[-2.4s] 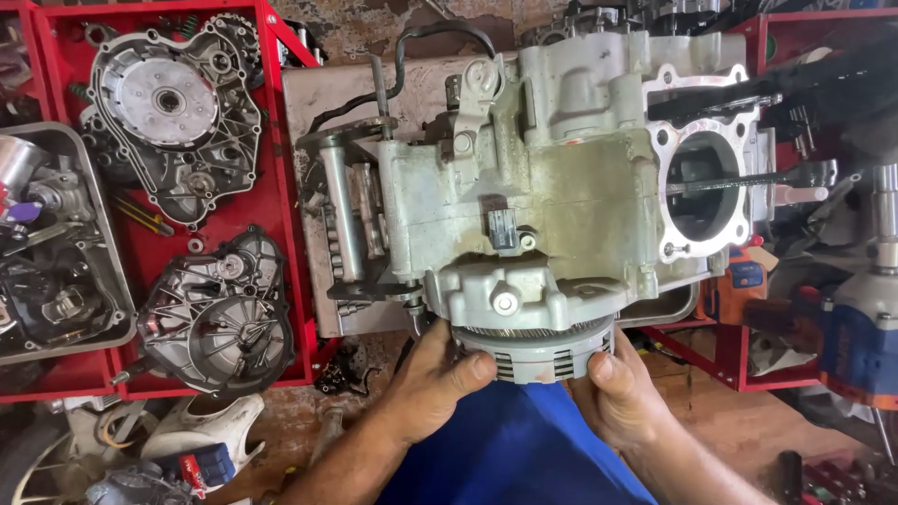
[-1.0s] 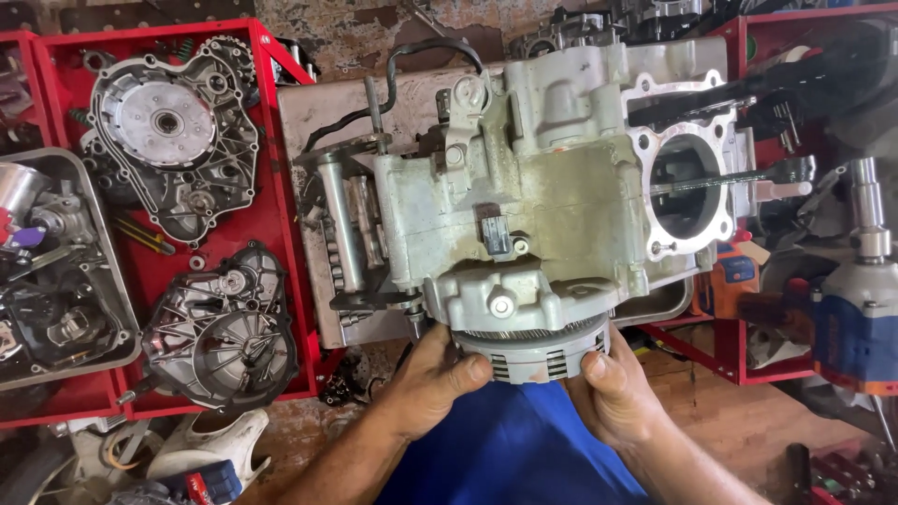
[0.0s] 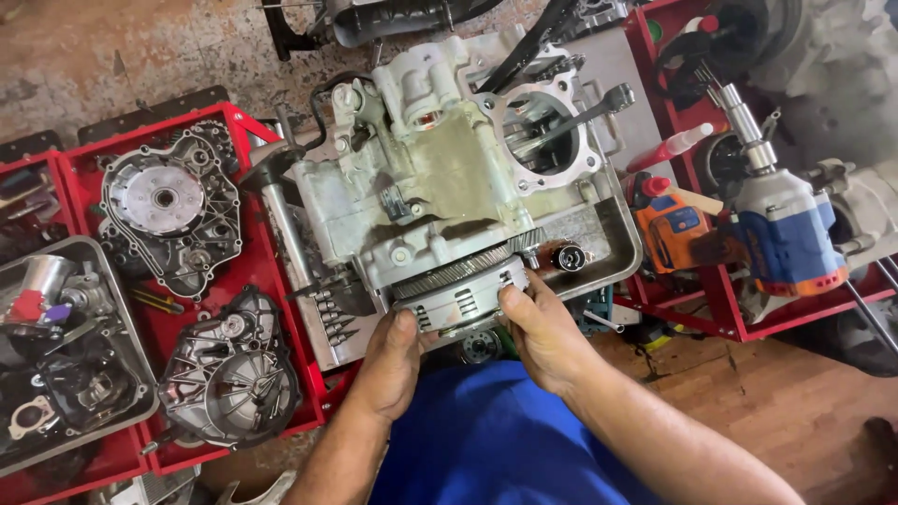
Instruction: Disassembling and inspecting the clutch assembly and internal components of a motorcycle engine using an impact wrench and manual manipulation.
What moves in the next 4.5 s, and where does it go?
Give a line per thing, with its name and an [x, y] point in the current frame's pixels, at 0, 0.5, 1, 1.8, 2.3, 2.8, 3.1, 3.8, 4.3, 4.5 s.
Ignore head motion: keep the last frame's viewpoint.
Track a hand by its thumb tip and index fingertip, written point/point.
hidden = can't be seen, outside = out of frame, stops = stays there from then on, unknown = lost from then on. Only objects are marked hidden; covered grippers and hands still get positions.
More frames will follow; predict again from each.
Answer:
left hand: [403, 321]/[434, 293] [409, 320]/[431, 287] [415, 320]/[430, 277] [424, 323]/[431, 284] [419, 320]/[430, 285] [422, 313]/[427, 298] [428, 307]/[422, 287] [426, 309]/[424, 283] [418, 310]/[427, 287] [418, 310]/[424, 281]
right hand: [507, 297]/[486, 266] [512, 289]/[475, 264] [510, 291]/[475, 260] [502, 297]/[481, 253] [501, 292]/[476, 252] [516, 277]/[483, 254] [523, 279]/[489, 256] [502, 287]/[479, 257] [519, 290]/[466, 262] [520, 291]/[468, 261]

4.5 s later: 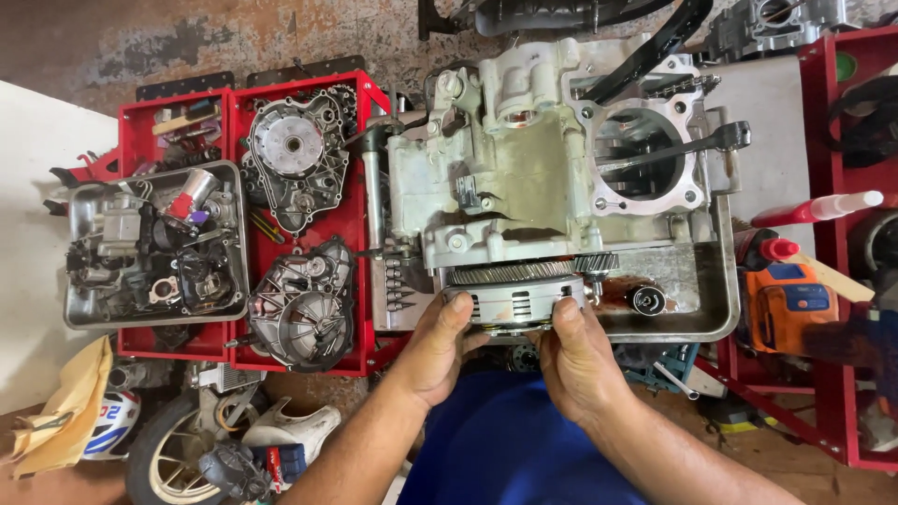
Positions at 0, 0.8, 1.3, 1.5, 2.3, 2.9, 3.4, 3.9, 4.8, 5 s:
silver clutch assembly with ring gear: [511, 297] [516, 297] [516, 297] [513, 297] [517, 322] stops
grey cloth rag: hidden hidden hidden hidden hidden [626, 387] [626, 387] [644, 384] outside outside
left hand: [464, 298]/[482, 275] [484, 300]/[474, 272] [484, 292]/[472, 276] [477, 294]/[465, 276] [381, 406]/[403, 377] outside unknown
right hand: [567, 310]/[528, 266] [553, 303]/[543, 269] [555, 294]/[540, 266] [554, 296]/[539, 264] [754, 357]/[655, 334] [678, 400]/[676, 398] [635, 363]/[646, 331] [644, 364]/[658, 361] outside outside

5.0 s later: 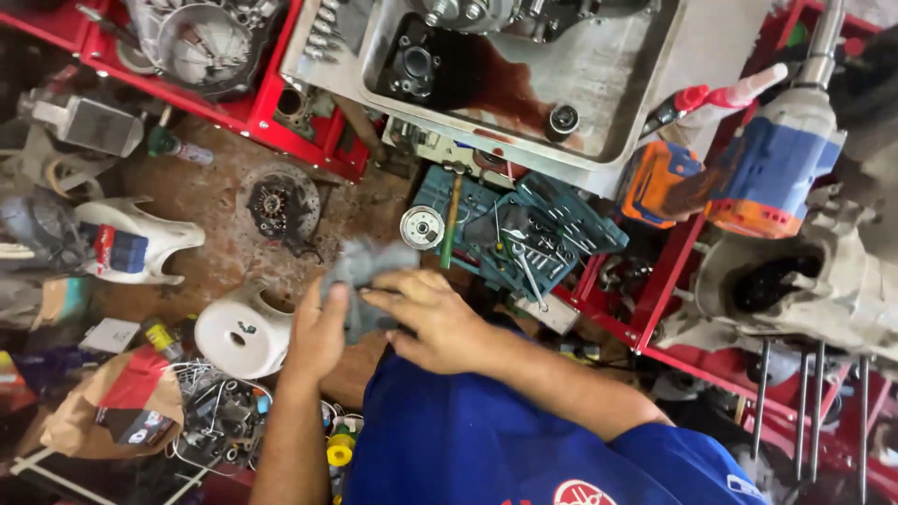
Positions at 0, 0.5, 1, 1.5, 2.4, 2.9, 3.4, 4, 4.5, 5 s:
grey cloth rag: [365, 278] [410, 312] [502, 347] [570, 346] [478, 270] [505, 315] [566, 301] [702, 328] outside hidden
left hand: [355, 282]/[358, 279] [407, 280]/[406, 276] [443, 332]/[499, 275] [478, 336]/[506, 260] [427, 247]/[437, 238] [478, 297]/[452, 299] [457, 326]/[508, 269] [370, 314]/[359, 301] [333, 381]/[330, 371] [337, 384]/[328, 376]
right hand: [384, 337]/[362, 294] [418, 321]/[412, 295] [491, 211]/[468, 230] [526, 206]/[488, 222] [437, 353]/[430, 250] [458, 293]/[470, 281] [503, 246]/[493, 250] [684, 298]/[670, 278] outside [868, 52]/[847, 53]

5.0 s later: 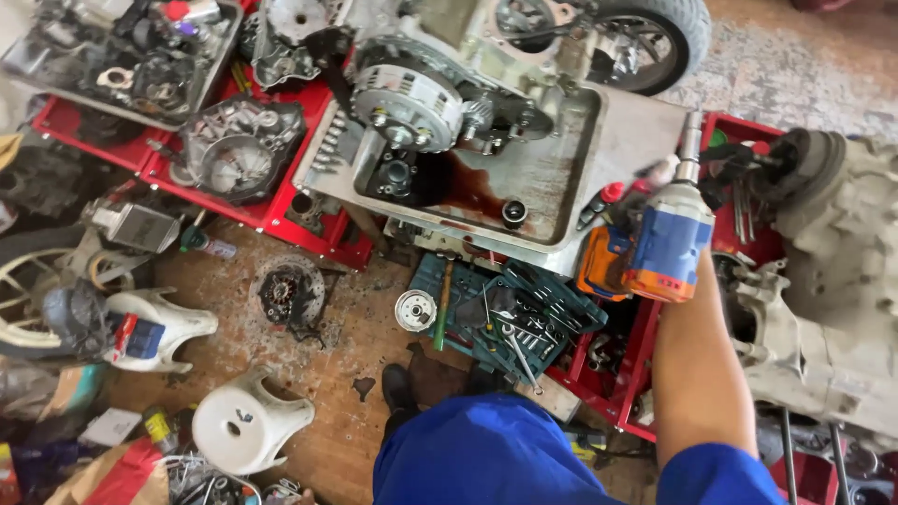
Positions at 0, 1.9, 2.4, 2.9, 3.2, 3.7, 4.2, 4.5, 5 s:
blue and orange cordless impact wrench: [659, 245] [659, 245] [659, 245] [659, 245] [650, 240] [650, 291] [492, 299] [458, 272] [457, 260]
right hand: [739, 160]/[732, 160] [611, 156]/[648, 126] [614, 162]/[659, 131] [694, 211]/[699, 214] [618, 281]/[628, 269] [612, 279]/[637, 267] [475, 290]/[480, 284] [440, 260]/[434, 263] [439, 252]/[435, 253]

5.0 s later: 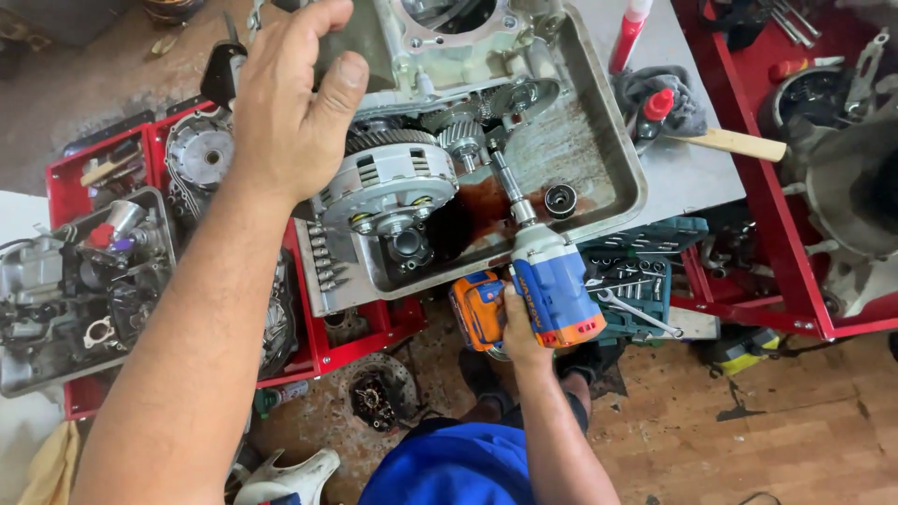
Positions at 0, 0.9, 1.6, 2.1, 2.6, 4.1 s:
blue and orange cordless impact wrench: [542, 288] [521, 290] [513, 293] stops
left hand: [350, 65]/[347, 7] [370, 69]/[360, 103] [381, 73]/[360, 108] [386, 75]/[367, 107] [387, 76]/[364, 115] [385, 80]/[364, 117]
right hand: [512, 287]/[508, 292] [508, 273]/[491, 268] [511, 276]/[483, 277] [512, 277]/[484, 279] [513, 279]/[486, 280] [512, 284]/[484, 287]

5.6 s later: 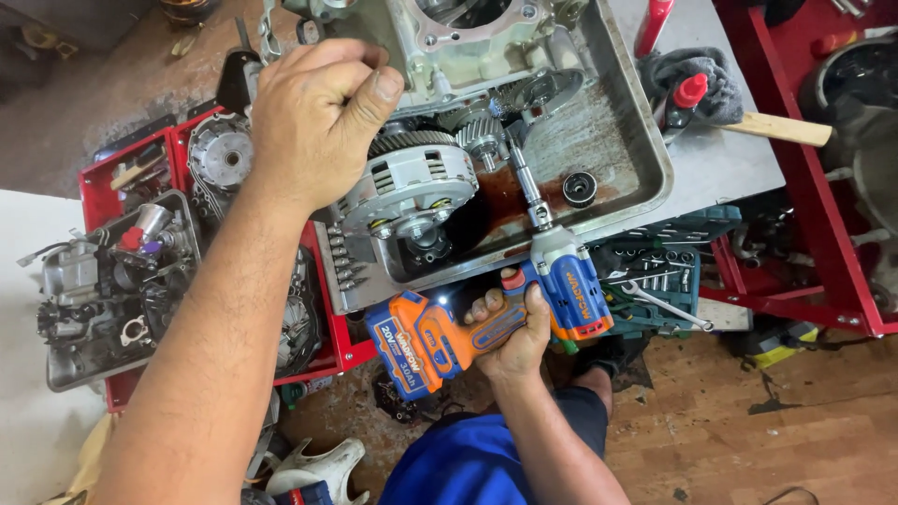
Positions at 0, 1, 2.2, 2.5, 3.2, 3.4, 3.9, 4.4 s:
blue and orange cordless impact wrench: [539, 297] [577, 376] [525, 295] [516, 282] [512, 288] [511, 288] [506, 294] [507, 297]
left hand: [391, 75]/[382, 108] [451, 183]/[436, 191] [211, 162]/[202, 131] [297, 49]/[316, 8] [309, 61]/[351, 43] [314, 64]/[356, 45] [323, 72]/[364, 53] [329, 74]/[368, 59]
right hand: [536, 291]/[507, 280] [588, 385]/[526, 365] [513, 294]/[498, 280] [505, 281]/[487, 284] [499, 285]/[483, 276] [496, 284]/[481, 274] [498, 286]/[475, 286] [502, 287]/[477, 290]

